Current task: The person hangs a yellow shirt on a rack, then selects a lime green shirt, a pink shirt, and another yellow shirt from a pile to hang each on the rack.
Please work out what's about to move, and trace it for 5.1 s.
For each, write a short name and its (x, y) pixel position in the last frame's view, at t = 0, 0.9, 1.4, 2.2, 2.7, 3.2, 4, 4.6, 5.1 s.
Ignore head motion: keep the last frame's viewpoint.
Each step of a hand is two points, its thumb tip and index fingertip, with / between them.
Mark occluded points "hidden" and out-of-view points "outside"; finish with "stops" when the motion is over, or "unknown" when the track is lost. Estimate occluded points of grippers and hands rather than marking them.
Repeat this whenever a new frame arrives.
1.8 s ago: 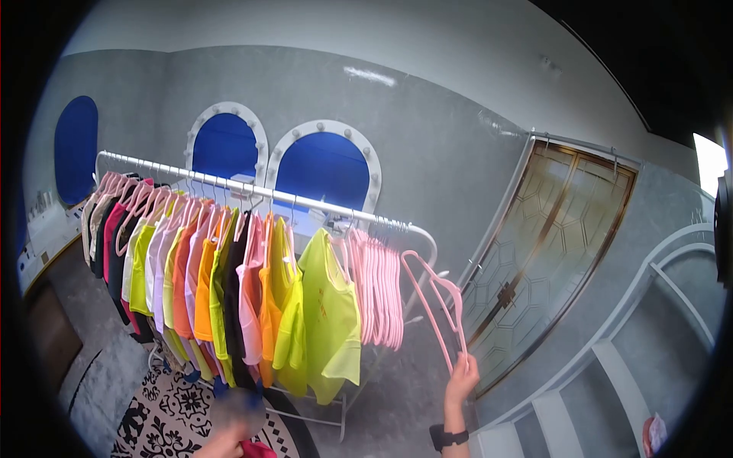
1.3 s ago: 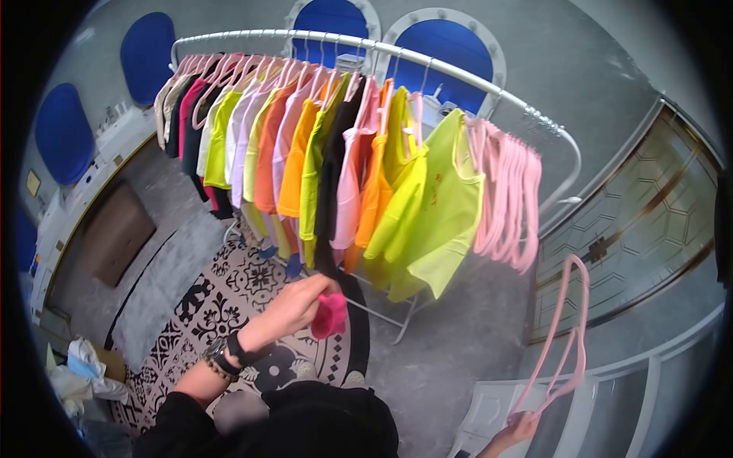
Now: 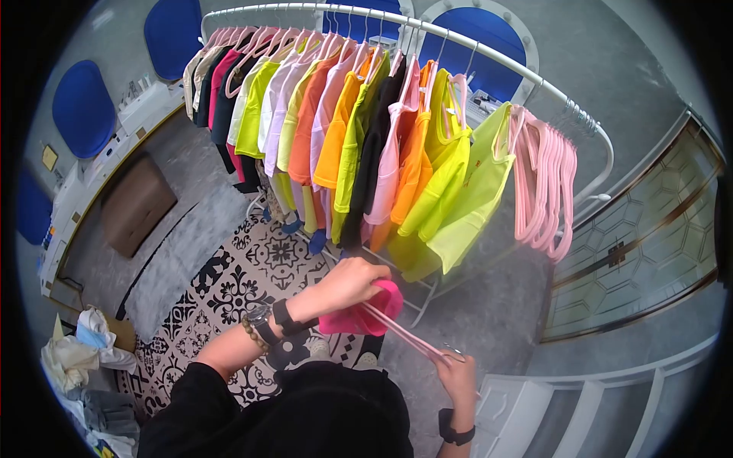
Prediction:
hot pink T-shirt: (364, 311) (347, 290) (376, 302) (434, 305) (402, 304) (385, 313) (400, 322) (413, 335) (414, 325)
pink plastic hanger: (415, 341) (411, 332) (428, 335) (448, 341) (443, 333) (438, 309) (408, 285) (416, 302) (435, 314)
left hand: (378, 288)/(385, 278) (412, 316)/(416, 311) (345, 285)/(351, 273) (420, 270)/(420, 263) (393, 250)/(402, 237) (403, 295)/(407, 288) (345, 255)/(343, 251) (378, 282)/(376, 274) (338, 262)/(359, 250)
right hand: (432, 356)/(435, 353) (400, 330)/(403, 330) (437, 346)/(434, 340) (451, 342)/(442, 343) (451, 338)/(446, 337) (458, 331)/(475, 322) (465, 356)/(468, 356) (467, 346)/(484, 328) (478, 360)/(483, 358)

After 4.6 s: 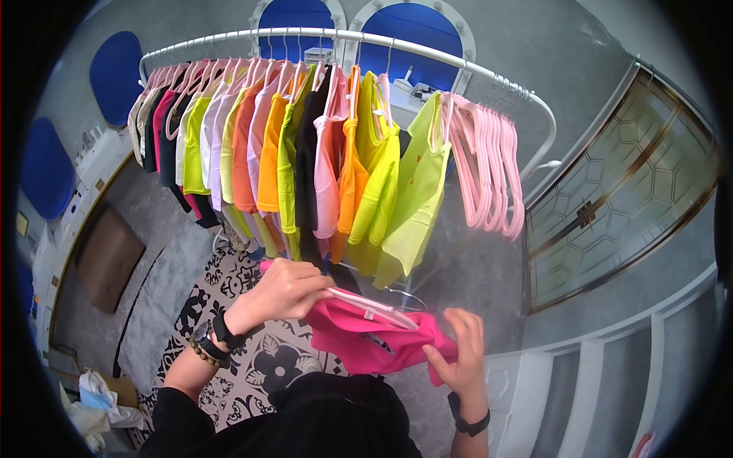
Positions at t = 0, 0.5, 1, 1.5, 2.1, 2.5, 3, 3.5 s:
hot pink T-shirt: (372, 340) (377, 329) (395, 343) (382, 338) (402, 343) (419, 344) (438, 260) (391, 168)
pink plastic hanger: (369, 308) (395, 315) (402, 316) (398, 309) (420, 323) (435, 306) (476, 185) (391, 98)
neon yellow-green T-shirt: (376, 174) (376, 174) (376, 174) (376, 174) (376, 174) (376, 174) (360, 157) (350, 144)
left hand: (329, 294)/(325, 288) (292, 282)/(309, 267) (341, 299)/(359, 274) (370, 304)/(385, 298) (407, 316)/(414, 307) (472, 218)/(475, 188) (399, 191)/(399, 156) (323, 234)/(342, 217)
right hand: (430, 341)/(443, 320) (451, 351)/(456, 348) (454, 355)/(459, 352) (465, 363)/(470, 360) (468, 384)/(468, 375) (490, 383)/(481, 380) (504, 308)/(500, 293) (413, 162)/(409, 156)

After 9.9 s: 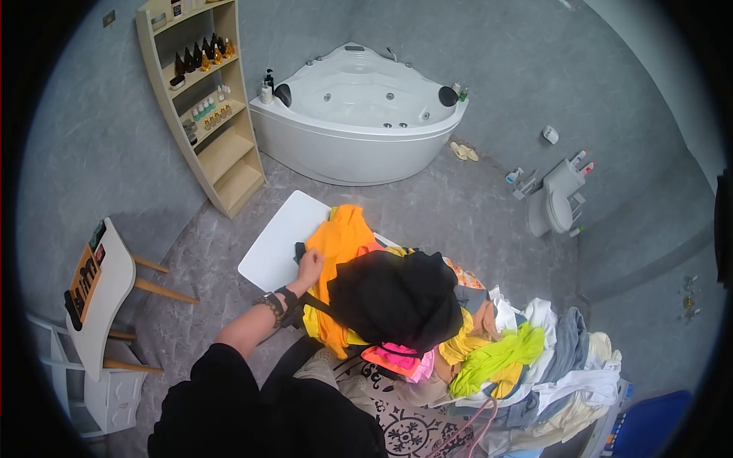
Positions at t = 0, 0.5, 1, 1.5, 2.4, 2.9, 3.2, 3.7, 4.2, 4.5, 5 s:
orange-yellow T-shirt: (375, 252) (431, 277) (646, 424) outside hidden hidden hidden hidden hidden hidden hidden
pink plastic hanger: (468, 421) (468, 410) (539, 359) (575, 411) outside hidden hidden hidden hidden hidden hidden

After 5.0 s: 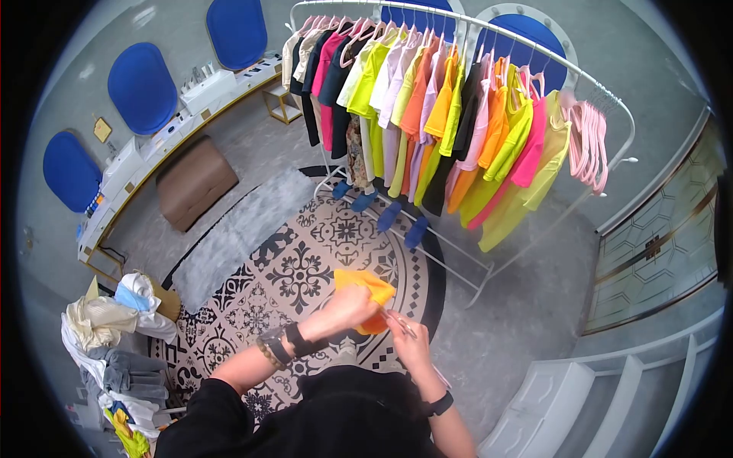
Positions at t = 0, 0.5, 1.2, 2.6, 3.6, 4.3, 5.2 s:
orange-yellow T-shirt: (366, 298) (381, 306) (399, 314) (395, 334) (383, 348) (389, 337) (421, 349)
pink plastic hanger: (395, 321) (423, 335) (457, 355) (438, 363) (440, 343) (408, 325) (425, 346)
left hand: (374, 300)/(365, 304) (362, 279)/(361, 258) (358, 276)/(367, 275) (359, 303)/(375, 285) (403, 336)/(407, 330) (366, 317)/(367, 310) (387, 332)/(398, 329)
right hand: (392, 320)/(391, 313) (423, 337)/(423, 326) (466, 361)/(463, 350) (442, 358)/(439, 347) (470, 365)/(485, 355) (459, 356)/(463, 355) (466, 361)/(478, 365)

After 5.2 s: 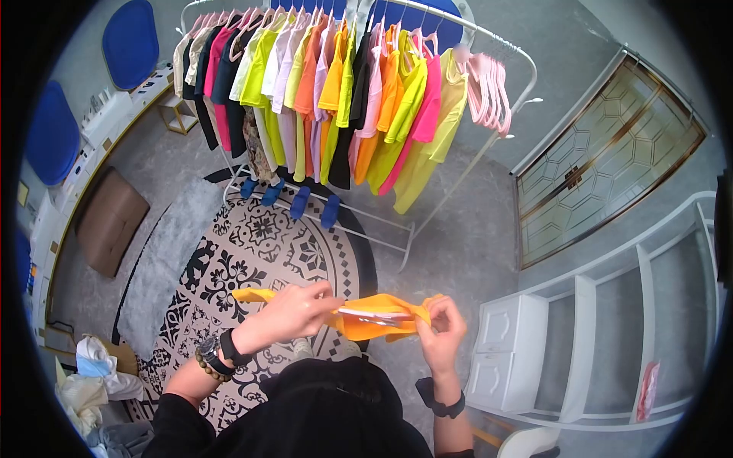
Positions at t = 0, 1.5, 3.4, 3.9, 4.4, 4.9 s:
hot pink T-shirt: (425, 114) (425, 114) (425, 114) (390, 101) (391, 96) (400, 96)
pink plastic hanger: (431, 44) (431, 44) (431, 44) (412, 33) (418, 34) (429, 31)
orange-yellow T-shirt: (366, 318) (338, 313) hidden (460, 123) (472, 89) (467, 86)
pink plastic hanger: (369, 314) (358, 306) hidden (466, 98) (494, 64) (463, 49)
pale lime green shirt: (438, 135) (438, 135) hidden (410, 73) (413, 67) (431, 98)
neon yellow-green T-shirt: (407, 103) (407, 103) (407, 103) (384, 95) (381, 99) (382, 108)
left hand: (327, 311)/(337, 305) (339, 301)/(347, 295) unknown
right hand: (415, 317)/(427, 318) (403, 328)/(409, 317) unknown

